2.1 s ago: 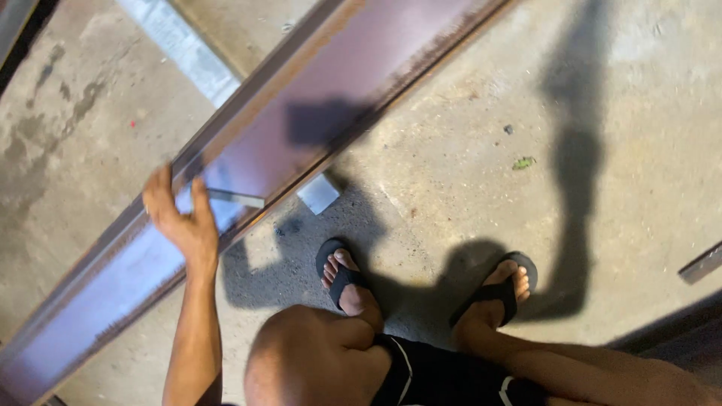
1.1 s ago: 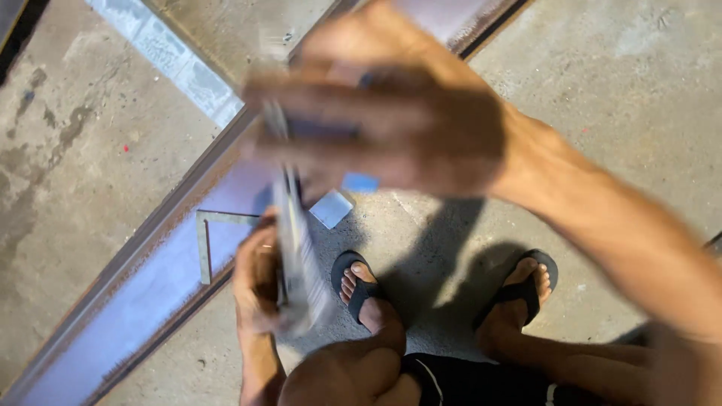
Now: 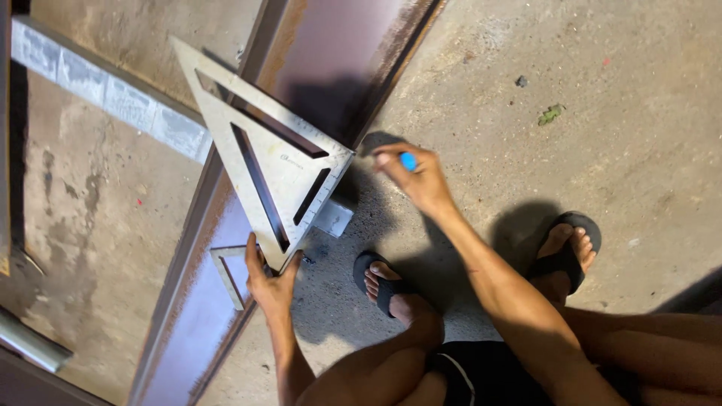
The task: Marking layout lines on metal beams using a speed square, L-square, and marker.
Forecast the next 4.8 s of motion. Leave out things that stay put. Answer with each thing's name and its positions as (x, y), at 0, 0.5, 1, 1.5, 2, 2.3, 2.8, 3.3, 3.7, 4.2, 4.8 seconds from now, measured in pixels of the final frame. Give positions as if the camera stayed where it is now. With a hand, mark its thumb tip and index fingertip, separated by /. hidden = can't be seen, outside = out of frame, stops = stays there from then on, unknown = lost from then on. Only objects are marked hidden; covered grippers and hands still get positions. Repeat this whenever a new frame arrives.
large silver triangular speed square: (271, 164) (270, 155) (270, 158) (265, 162) (279, 157) (282, 157) (283, 156) (285, 154) (284, 154) (287, 155) (293, 153)
blue paint marker pen: (407, 162) (393, 156) (392, 156) (439, 130) (377, 150) (376, 151) (374, 153) (379, 154) (376, 149) (376, 151) (343, 91)
left hand: (304, 250)/(249, 228) (299, 254)/(258, 241) (298, 256)/(257, 244) (299, 253)/(255, 240) (301, 253)/(262, 244) (303, 254)/(263, 243) stops
right hand: (386, 152)/(381, 151) (357, 157)/(361, 147) (358, 157)/(361, 151) (443, 120)/(426, 117) (372, 158)/(366, 141) (371, 159)/(364, 142) (368, 160)/(360, 145) (373, 161)/(368, 147) (371, 156)/(365, 141) (371, 157)/(365, 143) (337, 102)/(332, 82)

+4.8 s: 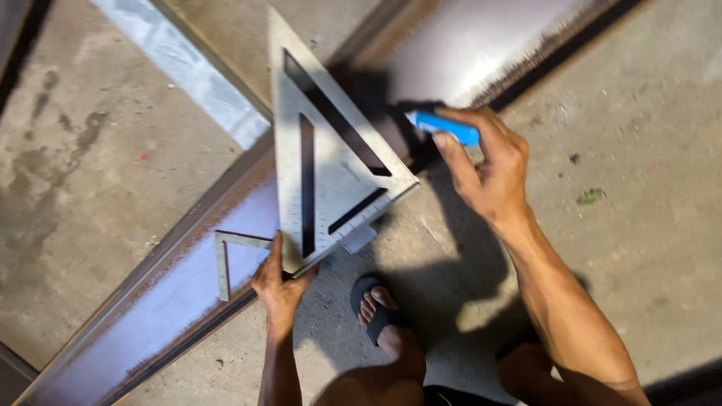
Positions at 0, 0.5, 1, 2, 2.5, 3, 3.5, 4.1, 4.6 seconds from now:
large silver triangular speed square: (329, 158) (334, 156) (333, 156) (326, 155) (323, 165) (333, 200) (89, 247) (157, 257) (262, 120)
blue paint marker pen: (443, 127) (347, 60) (346, 68) (450, 89) (531, 155) outside outside (564, 189) (546, 179)
left hand: (314, 262)/(279, 239) (323, 262)/(280, 234) (323, 262)/(278, 235) (318, 266)/(268, 228) (299, 210)/(290, 208) (219, 248)/(180, 254) (113, 298)/(113, 314) (165, 296)/(166, 309) (245, 196)/(230, 195)
right hand: (434, 137)/(434, 115) (342, 65)/(339, 48) (340, 72)/(340, 55) (447, 96)/(447, 83) (523, 140)/(514, 137) outside/(665, 140) (697, 184)/(670, 155) (544, 171)/(531, 151) (540, 171)/(525, 144)

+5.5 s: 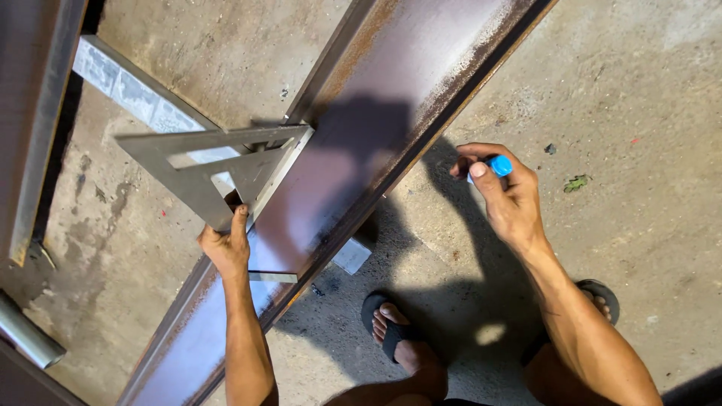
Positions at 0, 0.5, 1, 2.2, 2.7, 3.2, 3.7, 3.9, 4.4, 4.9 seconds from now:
large silver triangular speed square: (231, 171) (202, 134) (181, 173) (214, 335) (188, 338) stops
small steel L-square: (257, 276) (257, 276) (257, 276) (253, 215) (271, 146) (269, 144) (282, 125) stops
blue paint marker pen: (493, 169) (504, 164) (498, 168) (311, 214) (299, 125) (255, 109) (360, 104) (359, 113) (365, 109) (323, 126)
left hand: (243, 207)/(237, 211) (233, 197)/(219, 198) (215, 235)/(213, 237) (214, 365)/(207, 385) (273, 214)/(261, 201) (265, 171)/(269, 165) (265, 168)/(260, 169) (264, 163)/(263, 168) (262, 165)/(262, 173) (263, 169)/(258, 171)
right hand: (474, 167)/(460, 149) (489, 160)/(473, 144) (483, 167)/(473, 153) (310, 216)/(304, 204) (294, 135)/(307, 129) (258, 120)/(257, 113) (344, 104)/(339, 92) (342, 111)/(338, 97) (344, 103)/(348, 100) (317, 133)/(314, 114)

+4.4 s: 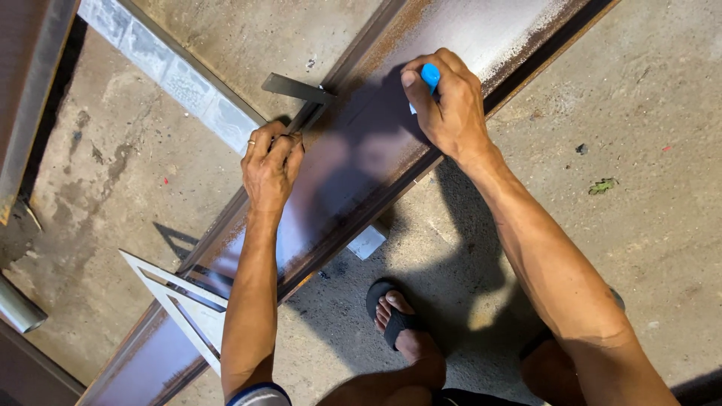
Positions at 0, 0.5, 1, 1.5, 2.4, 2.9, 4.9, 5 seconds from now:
small steel L-square: (322, 97) (319, 98) (316, 98) (317, 97) (314, 99) (316, 98) (365, 150) (375, 154)
blue paint marker pen: (426, 82) (371, 98) (347, 102) (354, 98) (352, 102) (382, 111) (416, 228) (453, 206)
left hand: (297, 135)/(296, 143) (296, 140)/(290, 141) (296, 136)/(292, 149) (298, 135)/(295, 148) (298, 136)/(294, 147) (298, 135)/(297, 143) (359, 208)/(366, 194) (360, 207)/(369, 194)
right hand: (409, 73)/(405, 71) (363, 106)/(363, 84) (343, 106)/(337, 91) (349, 103)/(346, 87) (347, 107)/(345, 94) (374, 119)/(371, 105) (414, 232)/(409, 216) (442, 211)/(440, 198)

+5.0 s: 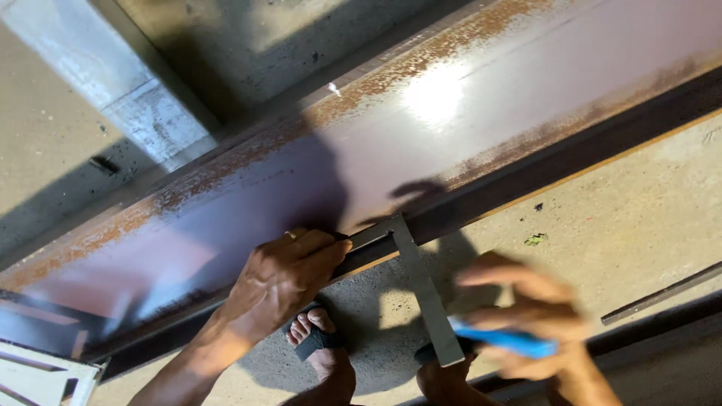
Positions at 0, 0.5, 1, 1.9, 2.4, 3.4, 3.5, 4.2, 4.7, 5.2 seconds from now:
blue paint marker pen: (502, 339) (502, 245) (470, 227) (454, 222) (432, 212) (425, 205) (439, 212) (482, 226) (430, 213) (431, 209)
left hand: (334, 260)/(351, 246) (328, 261)/(352, 242) (334, 261)/(352, 246) (325, 261)/(354, 245) (328, 266)/(355, 247) (335, 268)/(356, 248) (332, 268)/(355, 248) (336, 265)/(347, 258) (346, 267)/(340, 271) (348, 266)/(340, 267)
right hand: (488, 343)/(476, 313) (481, 251)/(483, 220) (450, 230)/(451, 213) (436, 226)/(442, 218) (416, 218)/(431, 226) (416, 215)/(432, 220) (426, 224)/(445, 232) (463, 241)/(468, 225) (412, 218)/(418, 208) (415, 214)/(419, 204)

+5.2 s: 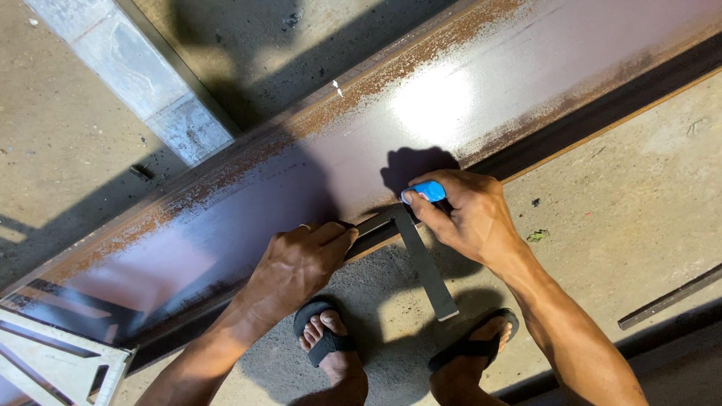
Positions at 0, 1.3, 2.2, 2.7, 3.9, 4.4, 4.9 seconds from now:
blue paint marker pen: (424, 193) (460, 167) (461, 167) (463, 170) (459, 169) (460, 169) (420, 148)
left hand: (352, 248)/(345, 253) (364, 247)/(380, 221) (363, 236)/(390, 203) stops
right hand: (410, 198)/(414, 189) (454, 161)/(451, 160) (454, 170)/(453, 156) (464, 172)/(451, 160) (460, 171)/(449, 162) (460, 175)/(451, 165) (414, 158)/(417, 132)

